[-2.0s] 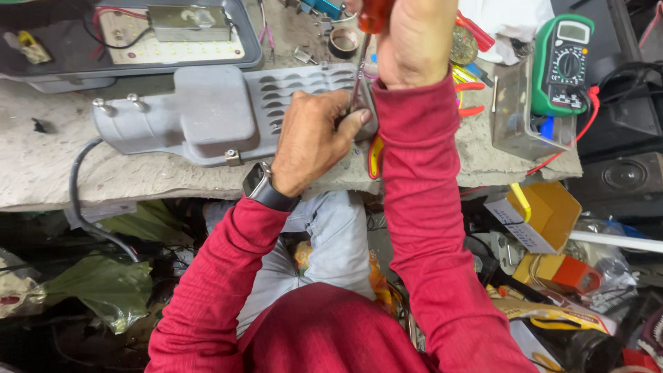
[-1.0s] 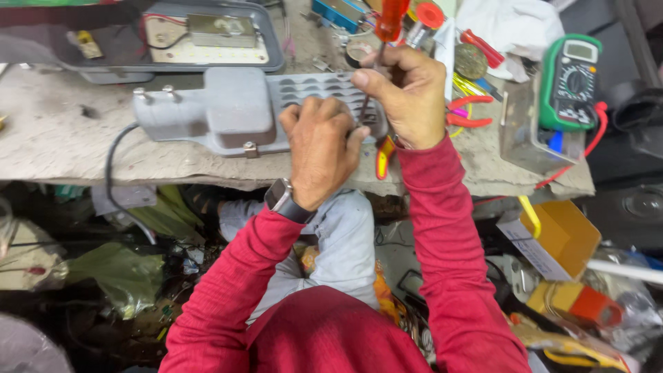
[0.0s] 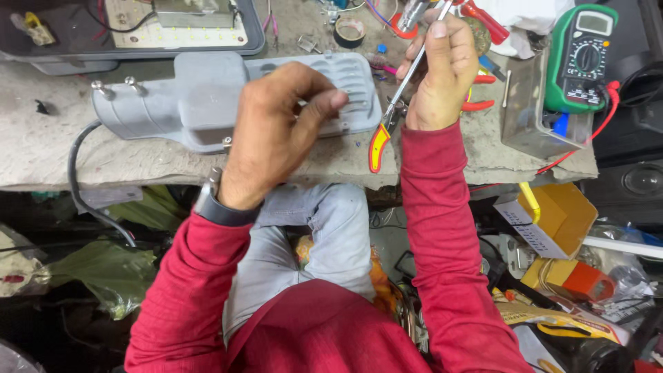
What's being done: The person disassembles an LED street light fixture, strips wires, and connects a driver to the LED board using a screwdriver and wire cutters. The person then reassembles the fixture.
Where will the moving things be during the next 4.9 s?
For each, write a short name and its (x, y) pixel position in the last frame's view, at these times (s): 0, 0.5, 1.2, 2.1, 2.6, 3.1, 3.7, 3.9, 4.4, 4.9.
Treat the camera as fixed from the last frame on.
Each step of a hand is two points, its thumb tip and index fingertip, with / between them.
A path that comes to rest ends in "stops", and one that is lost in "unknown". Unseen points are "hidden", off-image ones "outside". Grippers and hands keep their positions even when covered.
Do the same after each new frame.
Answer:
red-handled screwdriver: (443, 12) (452, 23) (236, 56) (118, 132) (160, 90) (188, 55) (164, 57) (163, 67) (187, 73) (188, 60)
right hand: (441, 24)/(431, 22) (422, 37)/(437, 37) (207, 94)/(233, 63) outside/(141, 19) outside outside (159, 27)/(170, 4) (157, 106)/(167, 78) (158, 117)/(165, 83) (173, 104)/(174, 72)

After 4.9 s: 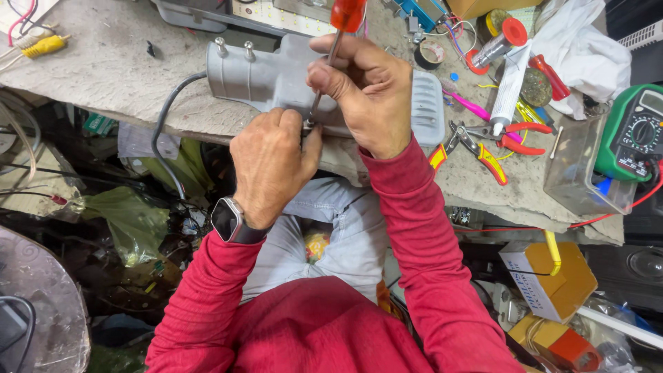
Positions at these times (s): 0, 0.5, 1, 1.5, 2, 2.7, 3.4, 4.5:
red-handled screwdriver: (338, 37) (481, 20) (552, 40) (548, 13) outside (390, 27) (511, 5) (620, 104)
grey street light housing with LED board: (316, 88) (316, 88) (316, 88) (331, 91) (336, 152) (343, 167) (352, 146) (364, 47)
small metal clip with screw: (308, 125) (322, 137) hidden hidden hidden hidden hidden hidden
left hand: (317, 131)/(294, 131) (320, 139)/(312, 130) (394, 14)/(399, 6) (336, 131)/(319, 43) (321, 158)/(318, 58) (293, 122)/(313, 89) (301, 94)/(311, 57) outside/(310, 1)
right hand: (312, 69)/(319, 44) (463, 28)/(464, 21) (512, 50)/(518, 38) (493, 27)/(499, 23) (395, 34)/(412, 23) (371, 69)/(388, 58) (494, 23)/(517, 3) (586, 127)/(599, 120)

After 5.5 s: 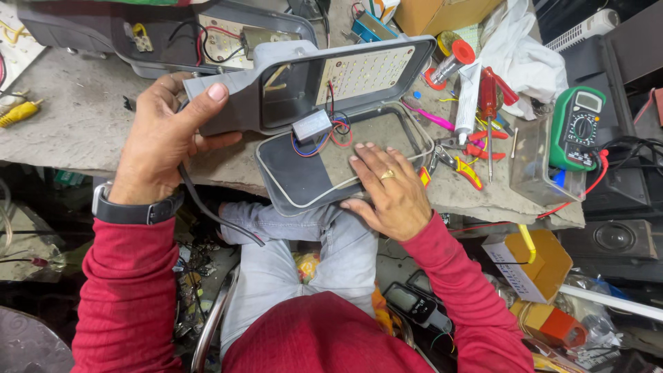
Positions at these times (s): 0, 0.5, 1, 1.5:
grey-framed glass cover: (344, 157) (345, 161) (346, 151) (357, 148)
left hand: (215, 85)/(210, 72) (199, 67)/(230, 105) (191, 65)/(219, 92) (188, 62)/(218, 92)
right hand: (344, 203)/(356, 157) (345, 206)/(357, 156) (335, 197)/(357, 148) (369, 170)/(365, 152)

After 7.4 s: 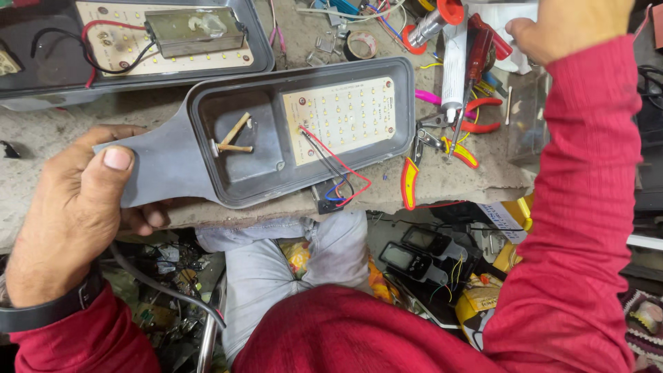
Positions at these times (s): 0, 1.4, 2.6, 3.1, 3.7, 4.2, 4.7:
grey street light housing with LED board: (267, 135) (250, 130) (228, 159) (228, 159) (228, 159) (228, 159) (252, 127)
small black LED driver with wires: (331, 196) (195, 223) (295, 219) (290, 221) (291, 220) (255, 226) (224, 240)
left hand: (116, 142)/(144, 144) (78, 160)/(109, 129) (269, 247)/(250, 204) (252, 224)/(246, 212) (240, 237)/(235, 221) (198, 240)/(192, 216) (166, 282)/(112, 243)
right hand: (513, 25)/(543, 12) (201, 248)/(210, 217) (303, 187)/(271, 181) (300, 237)/(274, 194) (303, 234)/(279, 191) (342, 172)/(360, 155) (316, 141)/(322, 139)

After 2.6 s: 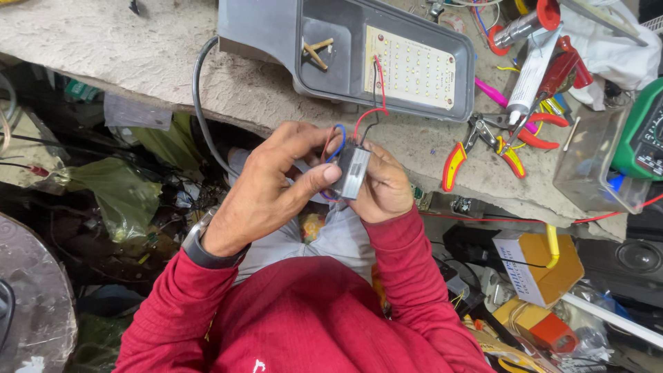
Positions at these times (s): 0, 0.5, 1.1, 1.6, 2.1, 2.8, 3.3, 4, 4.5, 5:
grey street light housing with LED board: (350, 54) (350, 54) (350, 54) (350, 54) (377, 46) (392, 10) stops
small black LED driver with wires: (350, 172) (346, 172) (349, 168) (323, 154) (320, 130) (346, 97) (346, 103) (339, 96) stops
yellow and red wire stripper: (482, 147) (482, 147) (482, 147) (482, 147) (482, 147) (482, 147) (488, 149) (512, 146) (494, 120) (385, 199)
left hand: (335, 171)/(331, 129) (325, 149)/(323, 138) (317, 149)/(317, 136) (283, 139)/(287, 116) (280, 129)/(259, 76) (346, 153)/(374, 142) (354, 150)/(370, 142) (353, 154)/(357, 143) (346, 148)/(354, 136) (339, 149)/(337, 143)
right hand: (369, 145)/(340, 133) (353, 184)/(340, 144) (358, 181)/(347, 140) (413, 138)/(431, 131) (397, 106)/(407, 101) (389, 36)/(397, 35) (443, 162)/(490, 148) (546, 172)/(552, 163) (451, 129)/(535, 103) (369, 231)/(387, 169)

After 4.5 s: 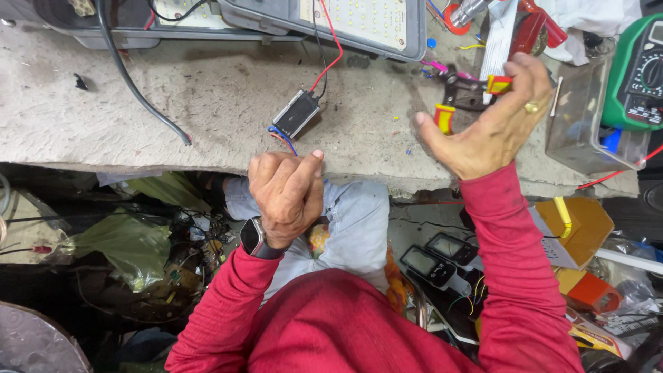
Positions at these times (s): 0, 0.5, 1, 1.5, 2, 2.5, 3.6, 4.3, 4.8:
yellow and red wire stripper: (468, 95) (361, 210) (342, 202) (346, 201) (347, 195) (342, 192) (363, 191) (370, 193) (361, 194)
left hand: (315, 164)/(316, 152) (304, 169)/(298, 165) (307, 174)/(300, 168) (314, 177)/(308, 172) (344, 199)/(301, 188) (337, 185)/(285, 192) (333, 167)/(341, 153) (332, 171)/(334, 161) (335, 171)/(334, 161)
right hand: (427, 114)/(509, 66) (356, 247)/(359, 179) (332, 242)/(337, 174) (340, 243)/(337, 197) (347, 242)/(342, 204) (343, 233)/(324, 193) (354, 239)/(363, 178) (369, 235)/(361, 201) (355, 230)/(359, 195)

